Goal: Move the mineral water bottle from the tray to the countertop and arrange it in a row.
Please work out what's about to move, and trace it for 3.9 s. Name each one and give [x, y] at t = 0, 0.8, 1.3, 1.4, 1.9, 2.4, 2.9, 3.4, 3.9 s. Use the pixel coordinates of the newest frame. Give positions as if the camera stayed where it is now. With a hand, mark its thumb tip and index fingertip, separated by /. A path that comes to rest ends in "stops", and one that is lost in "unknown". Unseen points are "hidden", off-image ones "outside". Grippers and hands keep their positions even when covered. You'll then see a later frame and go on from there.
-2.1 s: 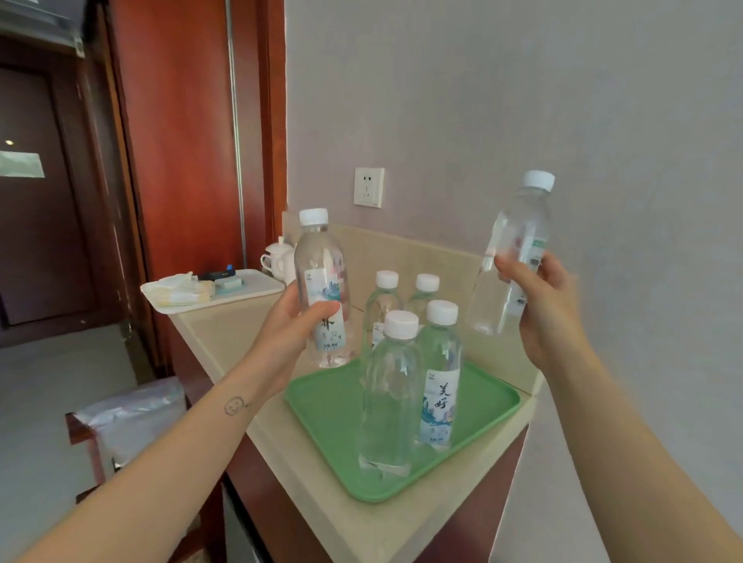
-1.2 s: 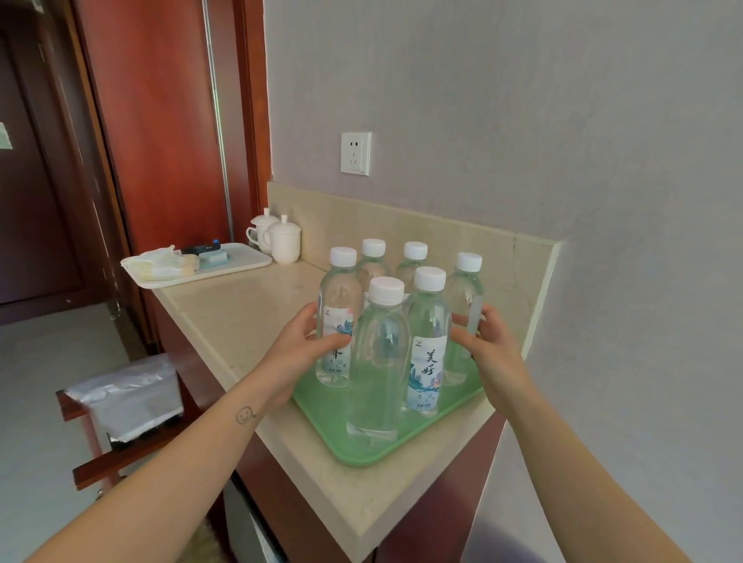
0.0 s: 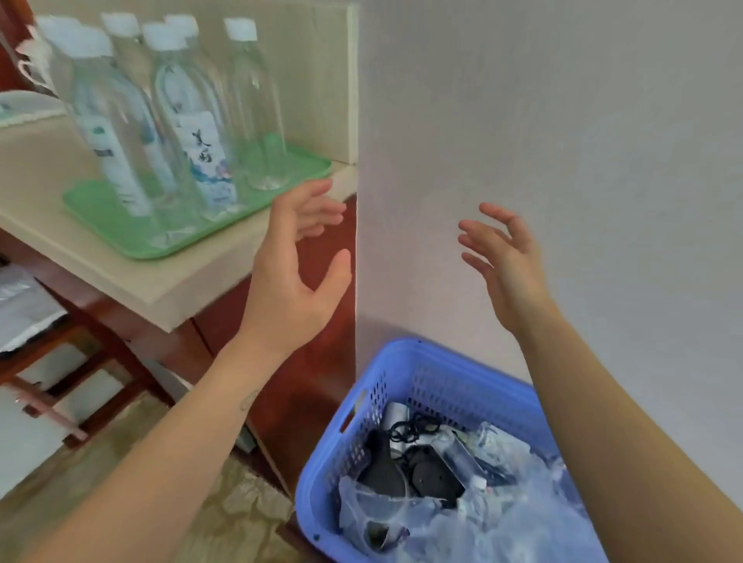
clear water bottle with white cap: hidden [467, 449] [468, 462] [468, 465] [464, 469] [449, 491] [446, 460] [430, 382] [411, 275]
clear water bottle with white cap: hidden [480, 509] [480, 509] [480, 510] [480, 508] [479, 515] [475, 503] [487, 402] [489, 284]
left hand: [342, 249]/[329, 190] [458, 453]/[457, 408] [451, 464]/[466, 443] [451, 466]/[468, 448] [445, 471]/[466, 452] [443, 508]/[442, 476] [446, 483]/[429, 458] [438, 403]/[419, 390] [432, 301]/[405, 286]
right hand: [467, 233]/[476, 211] [471, 437]/[476, 426] [465, 482]/[480, 473] [463, 489]/[479, 480] [461, 505]/[469, 498] [459, 505]/[466, 498] [457, 498]/[461, 482] [467, 384]/[471, 376] [452, 243]/[457, 233]

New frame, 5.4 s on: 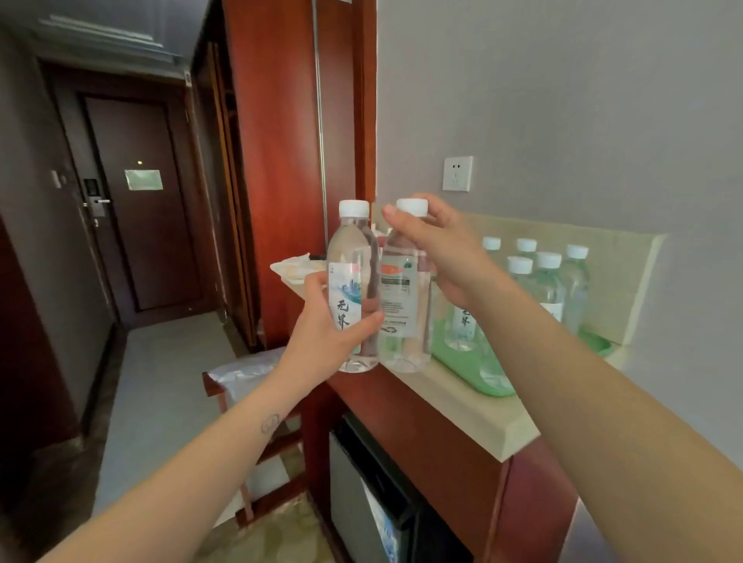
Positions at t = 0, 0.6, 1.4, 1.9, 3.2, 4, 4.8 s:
clear water bottle with white cap: [353, 287] [308, 274] [362, 249] [393, 245] [414, 247] stops
clear water bottle with white cap: [405, 287] [343, 271] [376, 249] [395, 246] [408, 241] [420, 247] [421, 247]
left hand: [377, 316]/[346, 281] [324, 284]/[301, 254] [371, 256]/[358, 235] [399, 255]/[391, 235] [421, 268]/[412, 248] [416, 273]/[414, 247] [417, 273]/[414, 248]
right hand: [380, 211]/[393, 214] [319, 208]/[327, 213] [367, 212]/[380, 214] [399, 218]/[411, 221] [413, 254]/[437, 248] [420, 275]/[438, 266] [419, 271]/[440, 266]

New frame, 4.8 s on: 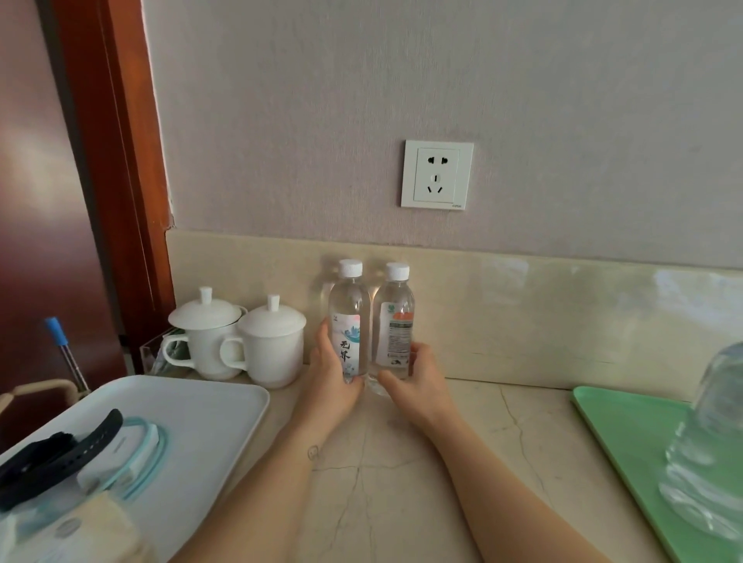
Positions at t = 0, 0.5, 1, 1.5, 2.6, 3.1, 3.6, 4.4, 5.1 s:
clear water bottle with white cap: [706, 447] [706, 447] [706, 447] [706, 447] [706, 447] [706, 447] [706, 447] [706, 447] [730, 427]
left hand: [369, 374]/[332, 320] [370, 372]/[335, 322] [369, 375]/[332, 323] [364, 373]/[328, 323] [360, 374]/[333, 341] [361, 372]/[323, 324] [404, 337]/[379, 291] [732, 428]/[669, 345] outside/[696, 390]
right hand: [378, 371]/[403, 346] [371, 369]/[404, 352] [367, 375]/[405, 360] [367, 377]/[408, 363] [367, 375]/[407, 359] [368, 374]/[412, 349] [446, 331]/[476, 316] outside outside

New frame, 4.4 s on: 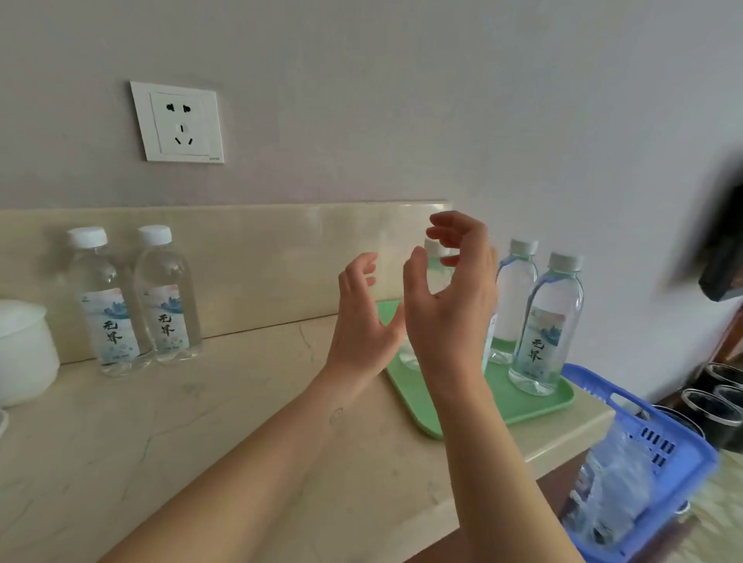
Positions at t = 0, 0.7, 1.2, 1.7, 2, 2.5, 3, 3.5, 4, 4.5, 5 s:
clear water bottle with white cap: [450, 347] [467, 327] [440, 313] [328, 290] [284, 296] [275, 296] [273, 295] [268, 290] [262, 283] stops
clear water bottle with white cap: [434, 284] [428, 304] [400, 293] [282, 287] [228, 300] [219, 298] [220, 291] [222, 288] [216, 286] stops
left hand: [413, 301]/[378, 256] [435, 324]/[409, 285] [411, 314]/[386, 281] [302, 305]/[266, 274] [254, 314]/[210, 290] [259, 338]/[183, 296] [199, 345]/[183, 301] [231, 337]/[215, 320] [207, 340]/[209, 323] [210, 337]/[209, 326] [214, 329]/[196, 320]
right hand: [422, 252]/[437, 220] [436, 344]/[477, 313] [410, 331]/[438, 321] [301, 310]/[337, 303] [256, 315]/[288, 303] [259, 324]/[278, 298] [265, 329]/[278, 300] [252, 327]/[281, 294] [236, 318]/[276, 293] [259, 324]/[272, 296] [255, 323]/[272, 298]

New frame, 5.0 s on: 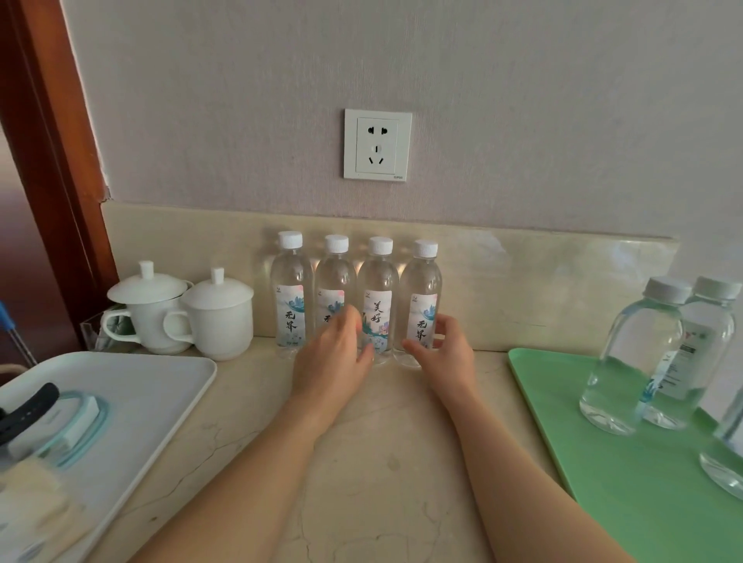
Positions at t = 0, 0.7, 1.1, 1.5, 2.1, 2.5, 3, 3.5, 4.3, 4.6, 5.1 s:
clear water bottle with white cap: [692, 353] [692, 353] [692, 353] [692, 353] [692, 353] [692, 353] [692, 353] [692, 353] [682, 364] [679, 346] [630, 341]
clear water bottle with white cap: [634, 356] [634, 356] [634, 356] [634, 356] [634, 356] [634, 356] [634, 356] [634, 356] [613, 353] [551, 328] [427, 311]
left hand: [368, 340]/[356, 329] [338, 331]/[271, 290] [337, 330]/[271, 290] [338, 330]/[269, 289] [339, 329]/[265, 290] [353, 334]/[277, 277] [419, 336]/[377, 272] [582, 367]/[540, 289] [658, 365]/[598, 327] [587, 342]/[545, 298] [445, 315]/[426, 279]
right hand: [404, 341]/[425, 320] [401, 341]/[426, 320] [400, 341]/[425, 322] [400, 341]/[426, 321] [400, 340]/[426, 319] [398, 340]/[431, 312] [433, 316]/[473, 294] [577, 302]/[624, 271] [683, 290]/[696, 251] [708, 280]/[701, 260] [642, 290]/[636, 276]

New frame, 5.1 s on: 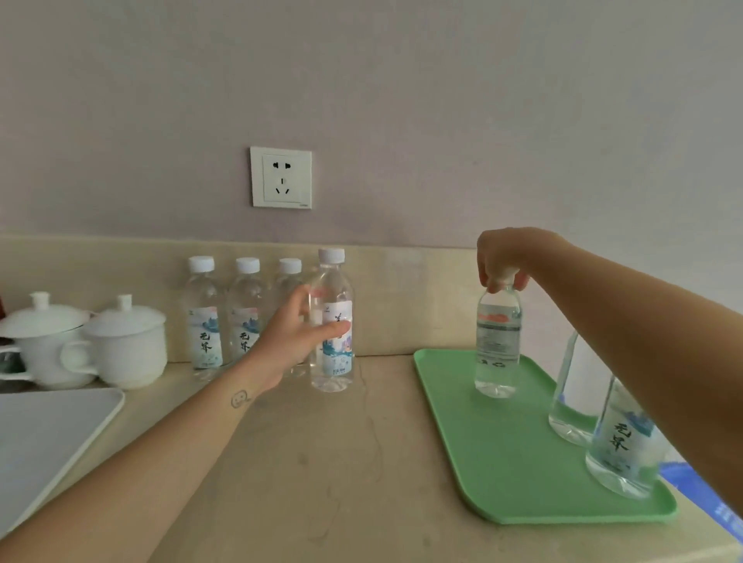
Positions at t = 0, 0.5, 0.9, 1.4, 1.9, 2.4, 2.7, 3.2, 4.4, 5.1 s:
clear water bottle with white cap: [498, 333] [332, 322] [263, 338] [256, 336] [257, 334] [252, 337] [252, 338] [248, 336] stops
clear water bottle with white cap: [332, 320] [232, 333] [176, 336] [182, 333] [189, 333] [194, 334] stops
left hand: [346, 322]/[330, 292] [246, 334]/[223, 307] [188, 339]/[163, 313] [188, 339]/[171, 312] [204, 347]/[185, 315] [216, 361]/[191, 332] [219, 367]/[190, 334] [219, 368]/[190, 331] [205, 372]/[190, 334] [207, 374]/[192, 330]
right hand: [494, 290]/[492, 280] [334, 274]/[321, 268] [251, 292]/[242, 281] [252, 292]/[226, 280] [256, 289]/[228, 278] [236, 289]/[228, 275] [241, 292]/[228, 269] [220, 291]/[241, 263] [225, 296]/[224, 265] [222, 292]/[238, 265]

